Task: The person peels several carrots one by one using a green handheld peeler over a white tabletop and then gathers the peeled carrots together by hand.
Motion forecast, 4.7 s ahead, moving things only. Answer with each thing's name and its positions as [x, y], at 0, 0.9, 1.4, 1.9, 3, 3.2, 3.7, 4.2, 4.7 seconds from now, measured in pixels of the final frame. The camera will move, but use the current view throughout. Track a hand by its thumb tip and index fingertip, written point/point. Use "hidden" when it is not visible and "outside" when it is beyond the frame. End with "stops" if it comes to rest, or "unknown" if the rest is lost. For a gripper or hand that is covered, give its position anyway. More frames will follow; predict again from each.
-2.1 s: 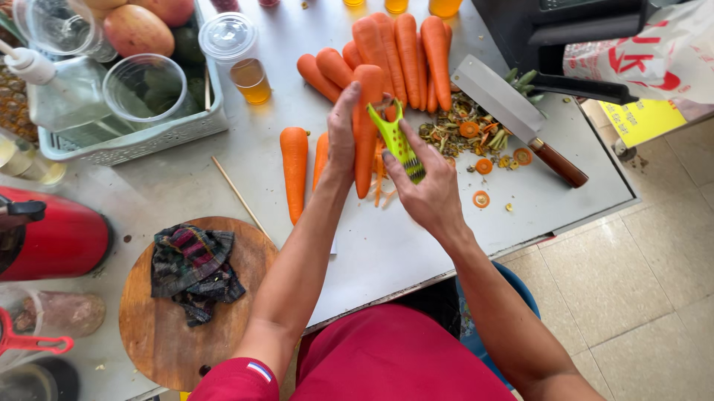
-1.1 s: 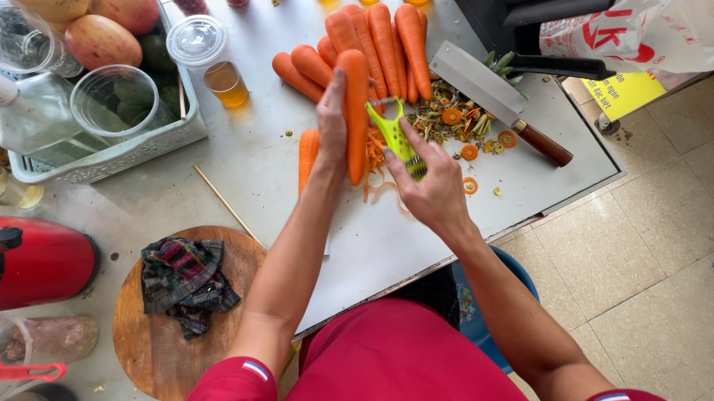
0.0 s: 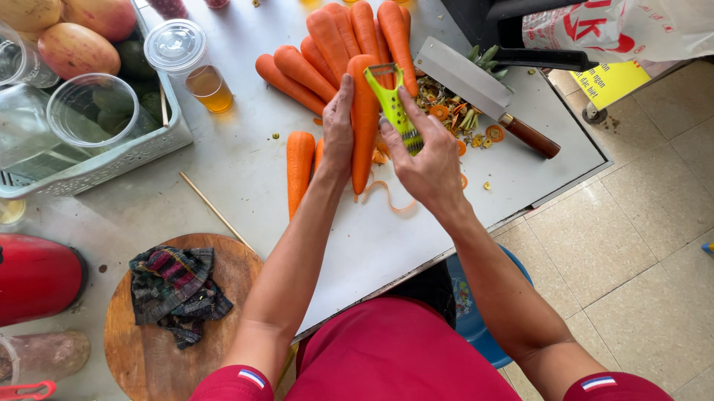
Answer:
green handheld peeler: [393, 106] [392, 113] [375, 153] [391, 113] [397, 141] [395, 100] [375, 157] [396, 106] [385, 140]
orange carrot: [364, 119] [354, 107] [348, 99] [361, 114] [344, 88] [368, 115] [352, 88] [370, 115] [361, 91]
left hand: [341, 70]/[367, 69] [335, 60]/[362, 50] [328, 60]/[351, 61] [340, 69]/[362, 54] [322, 46]/[350, 35] [347, 68]/[362, 54] [329, 54]/[350, 42] [355, 68]/[374, 59] [343, 50]/[357, 37]
right hand: [384, 128]/[402, 89] [384, 133]/[400, 93] [370, 175]/[383, 132] [384, 134]/[402, 93] [389, 163]/[404, 123] [386, 124]/[406, 80] [371, 180]/[385, 137] [387, 130]/[407, 89] [377, 163]/[394, 117]

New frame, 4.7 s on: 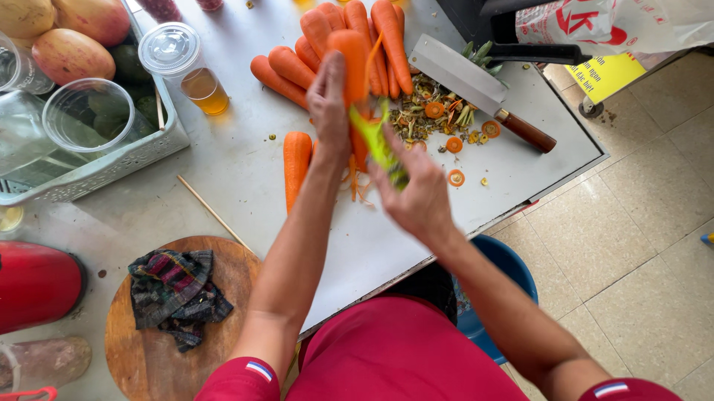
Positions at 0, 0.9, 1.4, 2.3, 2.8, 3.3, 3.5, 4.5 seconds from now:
green handheld peeler: [378, 143] [388, 103] [383, 129] [387, 158] [390, 100] [386, 154] [386, 118] [380, 110]
orange carrot: [354, 95] [364, 116] [343, 105] [323, 94] [364, 123] [327, 93] [355, 119] [351, 121]
left hand: [335, 54]/[348, 41] [349, 75]/[359, 62] [315, 55]/[345, 34] [289, 46]/[345, 45] [331, 76]/[362, 72] [295, 50]/[340, 32] [331, 67]/[356, 52] [323, 68]/[357, 70]
right hand: [371, 166]/[387, 120] [381, 134]/[399, 91] [376, 152]/[392, 110] [380, 179]/[393, 138] [379, 124]/[399, 82] [381, 177]/[395, 137] [378, 142]/[396, 100] [371, 134]/[388, 90]

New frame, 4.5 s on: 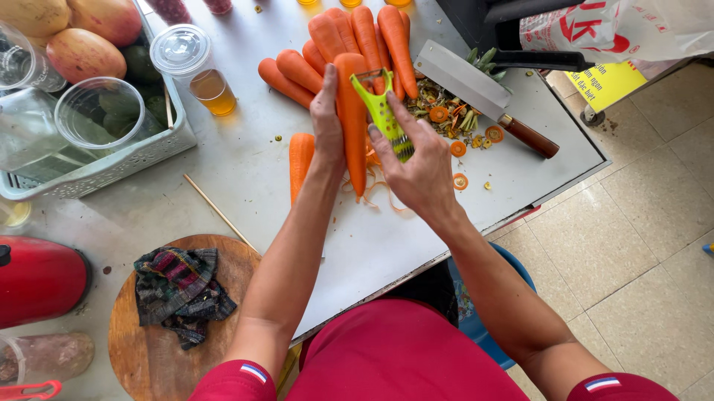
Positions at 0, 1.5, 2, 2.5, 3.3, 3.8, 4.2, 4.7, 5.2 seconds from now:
green handheld peeler: [382, 113] [376, 139] [395, 172] [385, 167] [387, 112] [373, 193] [394, 108] [376, 166] [402, 105]
orange carrot: [354, 123] [354, 107] [278, 138] [279, 149] [280, 169] stops
orange carrot: [299, 71] [299, 71] [299, 71] [296, 91] [357, 124] [338, 76] [377, 114] [362, 77] [390, 118]
left hand: [326, 70]/[359, 73] [327, 61]/[356, 67] [268, 82]/[270, 85] [299, 80]/[276, 78] [349, 84]/[361, 81] [324, 39]/[348, 35] [343, 73]/[352, 55] [320, 49]/[345, 42] [344, 74]/[358, 64]
right hand: [373, 136]/[390, 93] [372, 162]/[387, 119] [386, 187]/[399, 156] [378, 182]/[390, 151] [377, 135]/[397, 96] [369, 213]/[378, 173] [385, 131]/[403, 90] [372, 190]/[385, 148] [391, 127]/[412, 88]

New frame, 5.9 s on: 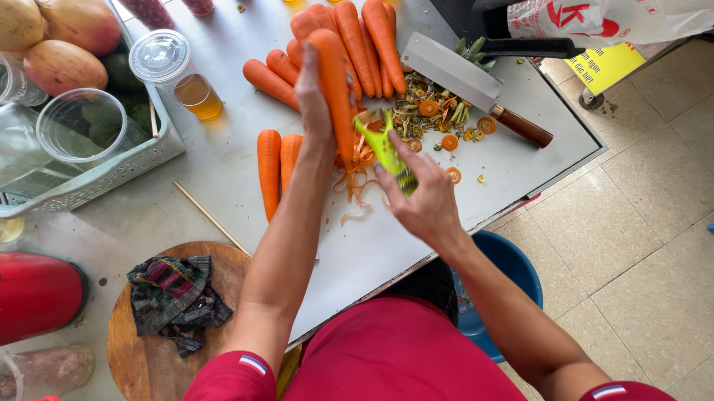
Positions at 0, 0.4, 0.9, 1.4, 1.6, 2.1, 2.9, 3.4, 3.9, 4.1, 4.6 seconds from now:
green handheld peeler: [386, 149] [394, 100] [389, 149] [392, 102] [387, 103] [384, 146] [364, 174] [379, 143] [381, 94] [363, 171] [389, 96]
orange carrot: [336, 97] [365, 123] [338, 91] [364, 124] [361, 122] [343, 91] [327, 85] [322, 89] [357, 114] [332, 80] [363, 112]
left hand: [316, 52]/[334, 33] [337, 72]/[347, 57] [322, 52]/[341, 36] [345, 79]/[357, 68] [340, 75]/[356, 67] [312, 45]/[338, 37] [298, 44]/[322, 33] [301, 49]/[336, 47] [339, 74]/[346, 56] [315, 43]/[331, 22] [341, 71]/[348, 53]
right hand: [378, 170]/[393, 130] [383, 118]/[401, 78] [382, 173]/[397, 133] [382, 122]/[400, 82] [380, 125]/[396, 87] [377, 169]/[394, 129] [359, 195]/[370, 151] [376, 169]/[388, 129] [373, 121]/[391, 78] [357, 193]/[368, 148] [381, 122]/[400, 80]

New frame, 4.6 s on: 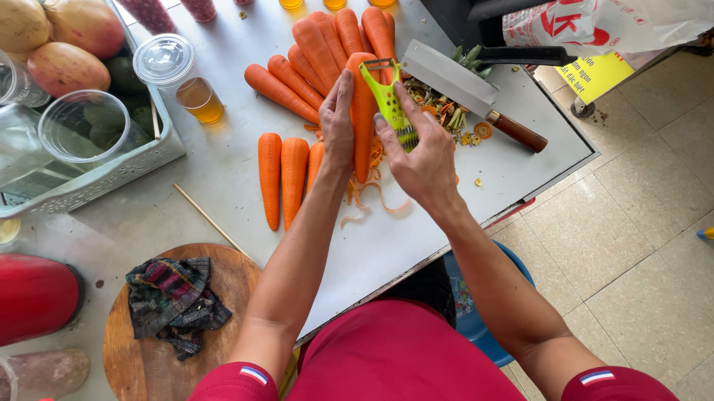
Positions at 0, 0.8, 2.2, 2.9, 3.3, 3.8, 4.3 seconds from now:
green handheld peeler: [388, 101] [380, 154] [385, 99] [378, 130] [383, 105] [384, 147] [386, 102]
orange carrot: [361, 117] [327, 94] [359, 122] [344, 114] [357, 125] [336, 99] [360, 123]
left hand: [341, 77]/[347, 60] [301, 52]/[335, 33] [330, 76]/[341, 58] [322, 66]/[333, 43] [342, 82]/[350, 65] [326, 57]/[347, 45] [344, 78]/[349, 63]
right hand: [380, 127]/[399, 86] [375, 175]/[390, 138] [373, 120]/[393, 78] [371, 151]/[385, 109] [375, 129]/[393, 92] [375, 170]/[390, 131] [376, 122]/[394, 82]

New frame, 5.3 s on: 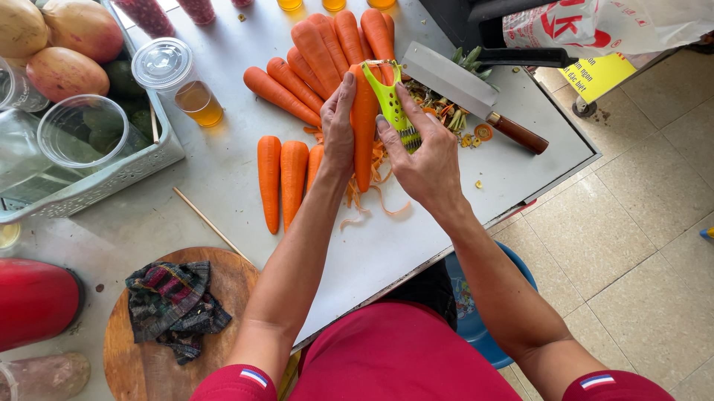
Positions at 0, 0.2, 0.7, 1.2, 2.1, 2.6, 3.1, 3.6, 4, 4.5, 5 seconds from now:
green handheld peeler: [390, 104] [372, 149] [383, 167] [378, 154] [375, 109] [363, 196] [388, 104] [366, 191] [382, 112] [373, 152] [379, 114]
orange carrot: [364, 125] [349, 103] [237, 131] [244, 172] stops
orange carrot: [281, 96] [281, 96] [281, 96] [281, 101] [350, 135] [312, 91] [360, 129] [315, 81] [360, 127] [350, 103] [352, 121]
left hand: [334, 77]/[345, 64] [326, 66]/[340, 53] [242, 104]/[226, 104] [279, 85]/[244, 82] [335, 95]/[356, 86] [279, 48]/[325, 42] [342, 83]/[368, 87] [285, 45]/[318, 42] [340, 84]/[362, 77] [329, 71]/[350, 66] [330, 71]/[350, 59]
right hand: [379, 124]/[398, 80] [368, 173]/[382, 130] [375, 184]/[388, 151] [370, 170]/[383, 138] [366, 132]/[383, 92] [361, 216]/[366, 177] [380, 127]/[397, 88] [363, 210]/[371, 170] [374, 133]/[391, 97] [367, 172]/[379, 130] [371, 135]/[388, 95]

